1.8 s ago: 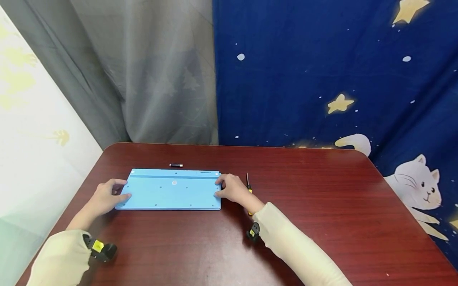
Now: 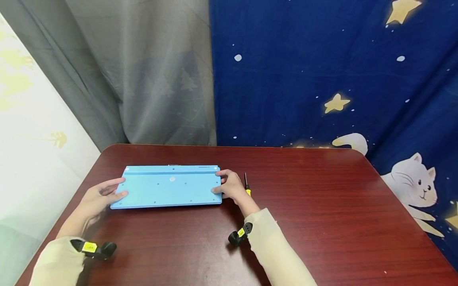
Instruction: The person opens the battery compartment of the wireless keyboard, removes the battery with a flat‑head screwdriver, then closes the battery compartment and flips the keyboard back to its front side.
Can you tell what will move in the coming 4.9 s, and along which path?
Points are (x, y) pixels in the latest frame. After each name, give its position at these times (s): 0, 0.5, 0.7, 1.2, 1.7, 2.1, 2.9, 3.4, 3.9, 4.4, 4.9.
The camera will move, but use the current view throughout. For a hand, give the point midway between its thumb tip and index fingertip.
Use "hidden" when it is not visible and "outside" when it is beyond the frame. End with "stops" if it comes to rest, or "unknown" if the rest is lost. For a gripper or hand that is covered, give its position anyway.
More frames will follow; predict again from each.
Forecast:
light blue wireless keyboard: (169, 187) (166, 181) (165, 179) (164, 177) (159, 172) (156, 171) (160, 170) (155, 159) (164, 148) (173, 151) (180, 152)
left hand: (120, 185) (116, 177) (112, 177) (108, 170) (98, 161) (92, 161) (106, 161) (128, 143) (152, 125) (159, 117) (167, 128)
right hand: (209, 184) (210, 181) (210, 180) (209, 180) (204, 178) (193, 180) (162, 186) (165, 176) (172, 168) (176, 168) (181, 162)

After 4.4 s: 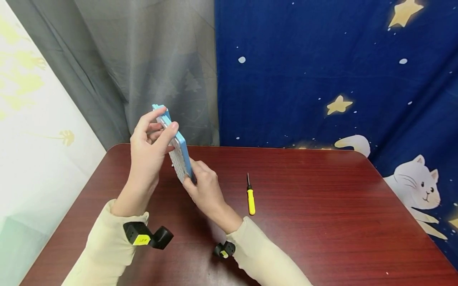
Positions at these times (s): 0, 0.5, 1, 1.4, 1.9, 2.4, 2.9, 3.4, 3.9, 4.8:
light blue wireless keyboard: (178, 149) (185, 150) (191, 147) (197, 145) (199, 146) (199, 149) (189, 154) (184, 161) (178, 173) (173, 189)
left hand: (166, 117) (173, 128) (172, 151) (166, 168) (160, 175) (154, 178) (140, 180) (126, 177) (119, 177) (127, 177)
right hand: (181, 166) (185, 160) (189, 156) (194, 152) (197, 153) (199, 154) (207, 149) (227, 141) (225, 156) (215, 188)

